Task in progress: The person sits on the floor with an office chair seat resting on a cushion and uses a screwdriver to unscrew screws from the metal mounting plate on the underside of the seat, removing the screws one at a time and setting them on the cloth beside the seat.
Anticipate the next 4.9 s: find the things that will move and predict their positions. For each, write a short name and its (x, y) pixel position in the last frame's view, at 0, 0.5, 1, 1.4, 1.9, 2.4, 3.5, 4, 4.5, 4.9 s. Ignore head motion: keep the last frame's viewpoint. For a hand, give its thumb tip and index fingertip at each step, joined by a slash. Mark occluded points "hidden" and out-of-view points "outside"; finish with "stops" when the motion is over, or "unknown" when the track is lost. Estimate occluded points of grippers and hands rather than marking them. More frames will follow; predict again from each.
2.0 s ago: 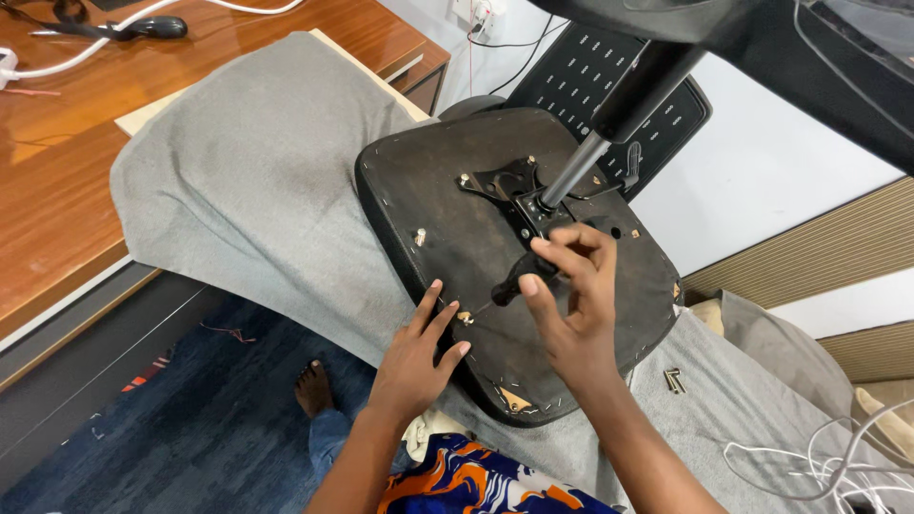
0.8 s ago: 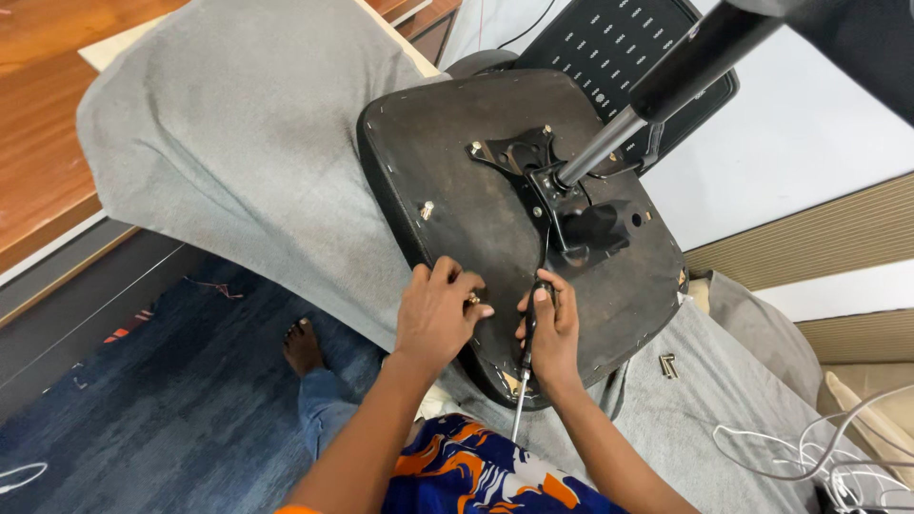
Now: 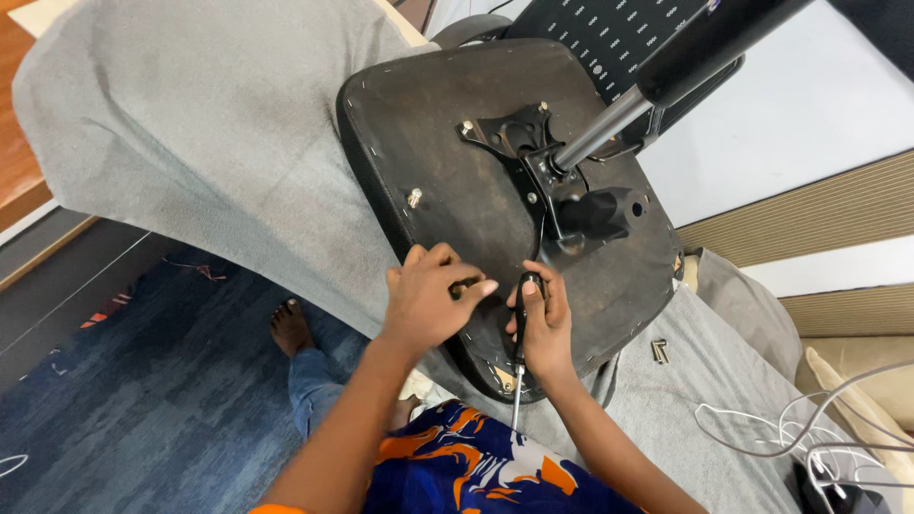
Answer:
left hand: (490, 291)/(478, 287) (476, 302)/(475, 287) (479, 301)/(473, 288) (478, 296)/(470, 287) (472, 302)/(474, 287) (475, 310)/(462, 276) (471, 299)/(472, 291) (476, 303)/(461, 294) stops

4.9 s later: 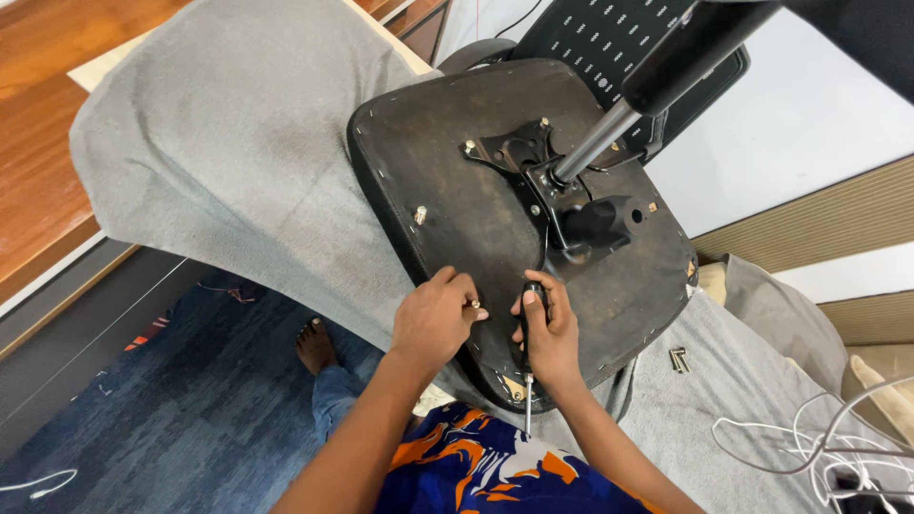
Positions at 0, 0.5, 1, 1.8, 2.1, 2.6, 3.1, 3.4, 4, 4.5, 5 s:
left hand: (482, 312)/(469, 304) (480, 309)/(469, 305) (475, 307)/(470, 302) (477, 306)/(461, 302) (479, 308)/(464, 306) (484, 306)/(470, 298) (483, 301)/(479, 293) (485, 306)/(479, 290) (485, 306)/(467, 301) (482, 306)/(482, 286) (478, 306)/(478, 301)

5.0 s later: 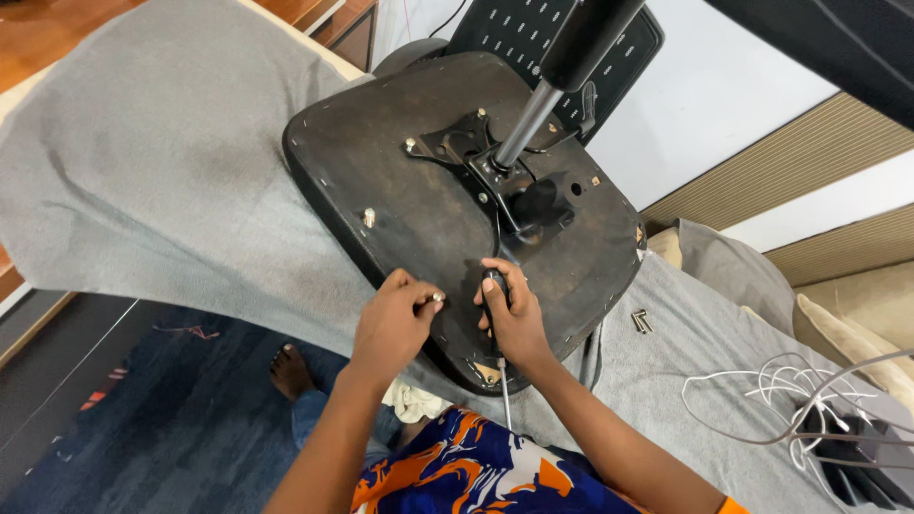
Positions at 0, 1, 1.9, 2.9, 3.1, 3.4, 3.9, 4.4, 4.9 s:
black-handled screwdriver: (497, 337) (496, 334) (492, 330) (498, 327) (495, 326) (497, 325) (498, 318) (511, 331) (530, 328)
brass-coloured screw: (434, 297) (416, 288) (410, 291) (426, 298) (421, 289) (414, 285) (444, 300) (471, 303) (496, 305)
left hand: (441, 300)/(441, 296) (440, 296)/(443, 259) (437, 287)/(429, 275) (443, 291)/(439, 285) (450, 283)/(436, 275) (450, 281)/(439, 279) (461, 295)/(460, 290) (468, 300)/(469, 292) (487, 309)/(478, 289)
right hand: (487, 282)/(485, 262) (492, 279)/(493, 263) (496, 273)/(497, 260) (496, 275)/(498, 260) (497, 273)/(498, 260) (500, 270)/(502, 258) (479, 277)/(498, 257) (482, 293)/(493, 267) (507, 285)/(516, 267)

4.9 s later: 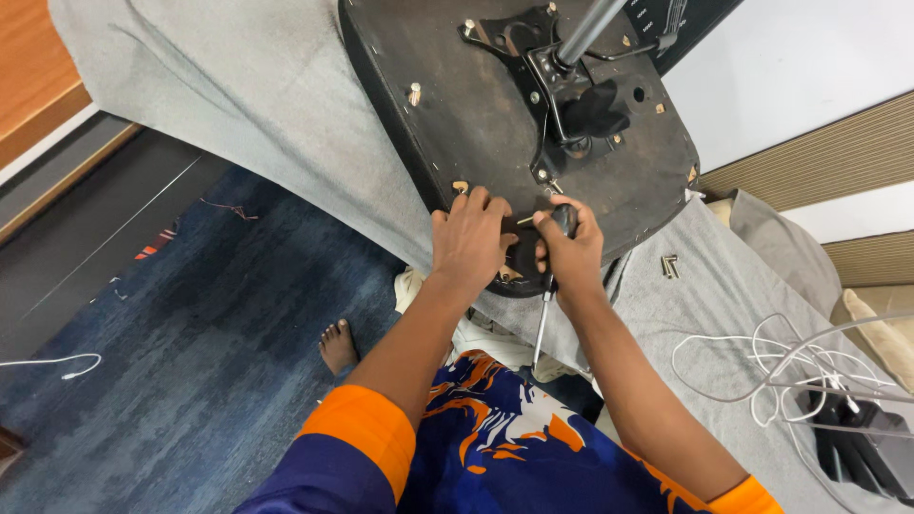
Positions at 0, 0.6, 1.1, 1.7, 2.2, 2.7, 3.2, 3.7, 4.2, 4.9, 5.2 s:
black-handled screwdriver: (553, 267) (551, 267) (533, 197) (528, 77) (493, 32) (499, 33) (479, 30) (455, 36) (455, 28) (464, 32) (457, 17)
brass-coloured screw: (414, 93) (414, 93) (414, 93) (415, 113) (413, 112) (414, 110) (418, 113) stops
left hand: (512, 240)/(505, 218) (495, 229)/(496, 224) (428, 129)/(407, 90) (423, 113)/(419, 108) (418, 115)/(423, 110) (422, 112)/(419, 104) (425, 117)/(424, 108) (427, 120)/(422, 104) (422, 119)/(422, 116) (414, 122)/(425, 118) (429, 118)/(423, 112)
right hand: (537, 218)/(550, 202) (546, 210)/(555, 205) (558, 158)/(586, 136) (557, 51)/(608, 23) (505, 4)/outside (510, 4)/outside (477, 1)/outside (457, 17)/outside (482, 8)/outside (486, 10)/outside outside

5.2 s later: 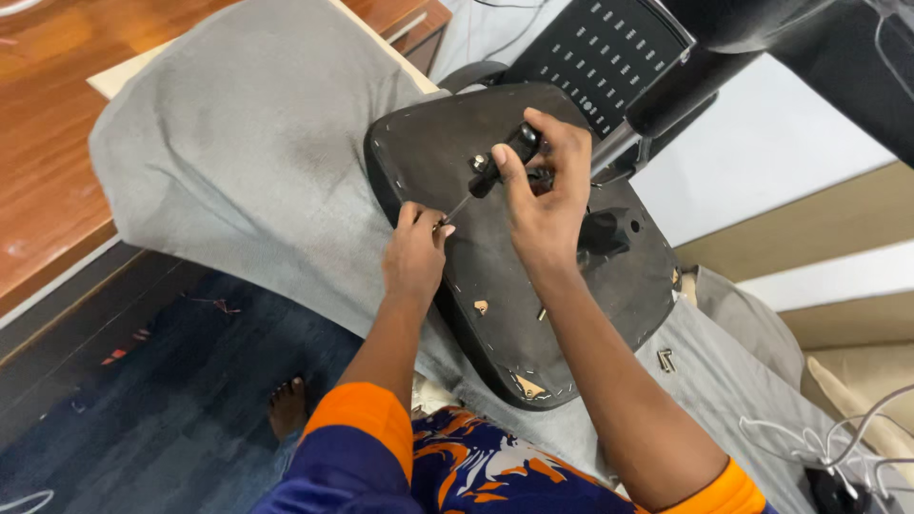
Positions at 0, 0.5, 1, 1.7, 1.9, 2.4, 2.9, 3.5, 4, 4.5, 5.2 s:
black-handled screwdriver: (491, 171) (498, 170) (495, 184) (498, 198) (496, 194) (492, 187) (483, 186) (476, 186) (479, 174) (476, 183) (477, 186)
left hand: (448, 229)/(440, 222) (439, 232)/(445, 210) (505, 228)/(475, 174) (495, 212)/(492, 185) (488, 210)/(489, 181) (486, 208)/(485, 179) (484, 209)/(482, 177) (480, 225)/(470, 189) (450, 248)/(448, 232) (438, 240)/(448, 231) (442, 261)/(426, 228)
right hand: (503, 149)/(531, 111) (520, 160)/(539, 112) (497, 166)/(533, 145) (479, 207)/(496, 168) (489, 214)/(484, 149) (489, 196)/(482, 160) (486, 193)/(478, 154) (477, 180)/(463, 135) (503, 170)/(522, 103) (480, 172)/(506, 128) (486, 182)/(511, 137)

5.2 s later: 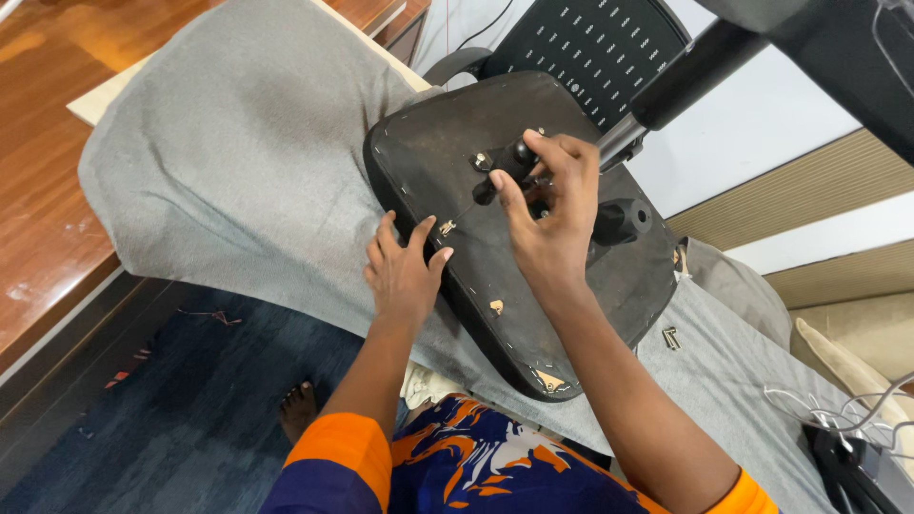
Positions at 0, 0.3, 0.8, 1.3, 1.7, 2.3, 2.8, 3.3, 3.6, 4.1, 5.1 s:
black-handled screwdriver: (494, 181) (493, 179) (491, 163) (496, 155) (498, 157) (494, 164) (498, 167) (500, 177) (500, 175) (491, 169) (494, 168)
left hand: (449, 253)/(429, 221) (444, 252)/(427, 221) (443, 252)/(426, 221) (442, 255)/(426, 224) (445, 253)/(427, 221) (452, 233)/(449, 223) (462, 262)/(437, 215) stops
right hand: (501, 177)/(529, 131) (501, 174)/(528, 128) (512, 164)/(523, 111) (514, 146)/(528, 98) (508, 157)/(541, 97) (503, 154)/(531, 101) (506, 166)/(539, 111) (496, 181)/(548, 123) (496, 178)/(551, 120) (490, 176)/(536, 123) (492, 176)/(539, 112)

